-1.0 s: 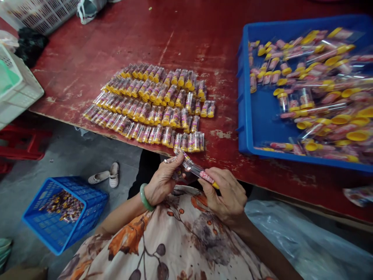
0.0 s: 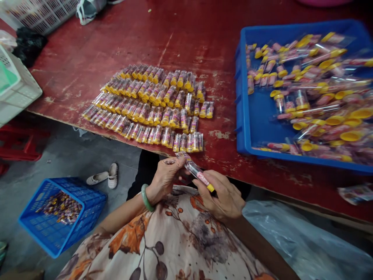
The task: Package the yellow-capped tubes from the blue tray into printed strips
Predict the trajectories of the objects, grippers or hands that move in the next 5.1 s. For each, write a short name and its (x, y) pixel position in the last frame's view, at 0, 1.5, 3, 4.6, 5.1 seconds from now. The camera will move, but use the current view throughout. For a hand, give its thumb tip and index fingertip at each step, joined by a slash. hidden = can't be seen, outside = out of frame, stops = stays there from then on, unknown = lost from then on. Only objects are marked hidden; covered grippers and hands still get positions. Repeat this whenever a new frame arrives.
yellow-capped tube: (202, 178) (197, 168) (196, 168) hidden hidden
yellow-capped tube: hidden hidden hidden (287, 129) (202, 172)
thin bunch of printed sleeves: (177, 161) (181, 169) (179, 169) (177, 154) (179, 154)
left hand: (187, 156)/(186, 166) (200, 170)/(200, 175) (200, 171)/(198, 179) (182, 150)/(186, 139) (184, 148)/(179, 146)
right hand: (197, 181)/(195, 180) (203, 178)/(201, 171) (204, 178)/(199, 173) (280, 128)/(283, 126) (198, 176)/(196, 166)

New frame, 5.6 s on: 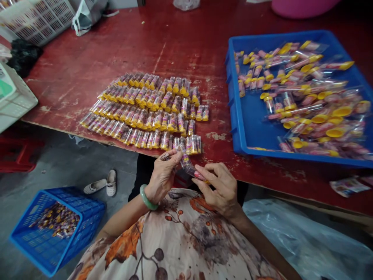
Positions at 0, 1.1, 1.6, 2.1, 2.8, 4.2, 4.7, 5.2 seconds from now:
thin bunch of printed sleeves: (178, 159) (177, 164) (180, 169) (180, 171) (181, 172) hidden (189, 151) (192, 154)
left hand: (183, 152)/(177, 152) (189, 159)/(187, 162) (196, 166)/(197, 168) (198, 168)/(200, 169) (199, 170)/(200, 170) unknown
right hand: (197, 177)/(194, 167) (202, 179)/(197, 171) (204, 180)/(201, 180) (205, 181)/(202, 184) (205, 181)/(207, 181) (293, 146)/(286, 148) (281, 126)/(291, 123) (244, 152)/(236, 157)

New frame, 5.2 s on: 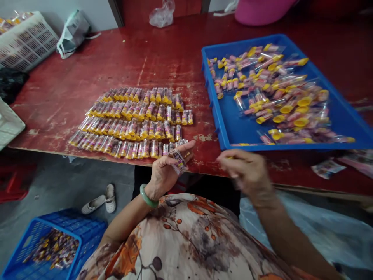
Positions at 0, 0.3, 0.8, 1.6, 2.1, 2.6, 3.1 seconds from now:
yellow-capped tube: (234, 173) (201, 181) (212, 172) (208, 181) (191, 177) stops
thin bunch of printed sleeves: (178, 160) (180, 164) (181, 160) (183, 168) (175, 167) (188, 173) (189, 175)
left hand: (177, 162)/(191, 146) (181, 165)/(197, 151) (182, 158)/(178, 163) (183, 165)/(183, 168) (179, 168)/(179, 166) (192, 180)/(192, 176) (193, 182)/(194, 180)
right hand: (225, 153)/(220, 158) (188, 169)/(187, 172) (213, 163)/(207, 159) (203, 185)/(212, 177) (196, 189)/(194, 175) (192, 189)/(197, 174) (199, 188)/(195, 184)

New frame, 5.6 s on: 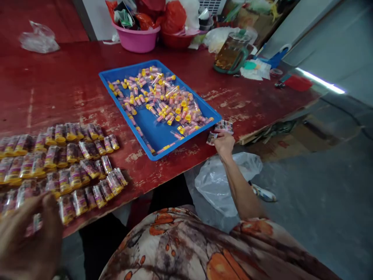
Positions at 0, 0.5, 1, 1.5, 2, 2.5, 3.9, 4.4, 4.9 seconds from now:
yellow-capped tube: hidden hidden hidden hidden hidden hidden (147, 211) (146, 204) (147, 201)
stack of printed sleeves: (213, 138) (152, 198) (73, 258) (96, 235) (107, 223) (117, 213) (97, 217) (90, 219) (85, 224)

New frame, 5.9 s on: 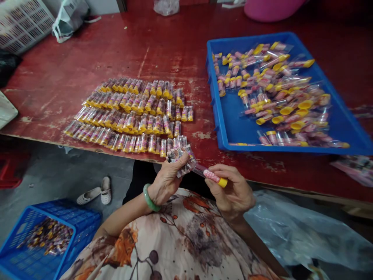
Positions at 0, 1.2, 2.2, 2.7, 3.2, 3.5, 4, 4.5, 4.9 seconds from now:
yellow-capped tube: (211, 176) (199, 167) (178, 159) (80, 138) hidden hidden hidden hidden hidden
yellow-capped tube: hidden hidden hidden hidden hidden hidden (193, 159) (191, 154) (191, 176)
stack of printed sleeves: (181, 159) (184, 166) (167, 163) (69, 138) (60, 135) (140, 147) (169, 153) (170, 157) (166, 158)
left hand: (190, 153)/(186, 152) (202, 171)/(201, 164) (178, 164)/(178, 163) (90, 140)/(79, 145) (77, 127)/(75, 132) (144, 142)/(143, 143) (178, 153)/(175, 148) (177, 153)/(174, 152) (173, 148)/(172, 150)
right hand: (206, 179)/(214, 175) (205, 178)/(204, 173) (199, 178)/(198, 170) (201, 174)/(201, 174) (259, 109)/(254, 108) (246, 106)/(248, 109) (183, 155)/(188, 152) (184, 150)/(184, 146) (187, 177)/(187, 169)

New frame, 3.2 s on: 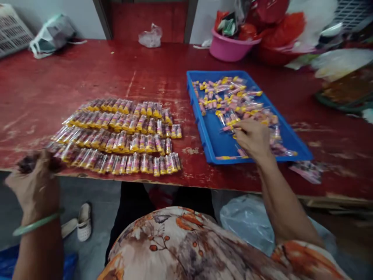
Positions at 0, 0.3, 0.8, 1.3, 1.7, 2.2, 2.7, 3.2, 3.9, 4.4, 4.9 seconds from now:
yellow-capped tube: hidden hidden (189, 178) (186, 173) (189, 196) (192, 201) (186, 197) (181, 189) stops
stack of printed sleeves: (36, 163) (134, 169) (165, 174) (166, 178) (162, 179) (162, 184) (163, 186) (164, 186) (166, 192) (168, 195) (169, 195)
left hand: (58, 152)/(55, 158) (138, 164)/(137, 164) (174, 173)/(170, 167) (173, 174)/(169, 171) (169, 169)/(167, 170) (168, 172)/(166, 173) (174, 178)/(171, 177) (177, 183)/(175, 181) (182, 192)/(180, 189) (185, 196)/(184, 195) (186, 196)/(184, 196)
right hand: (234, 129)/(230, 128) (223, 125)/(225, 128) (180, 175)/(183, 172) (180, 169)/(179, 165) (185, 198)/(185, 189) (186, 199)/(189, 199) (178, 197)/(183, 195) (191, 198)/(188, 194) (190, 199)/(189, 202) (193, 201)/(191, 204) (193, 201)/(192, 203)

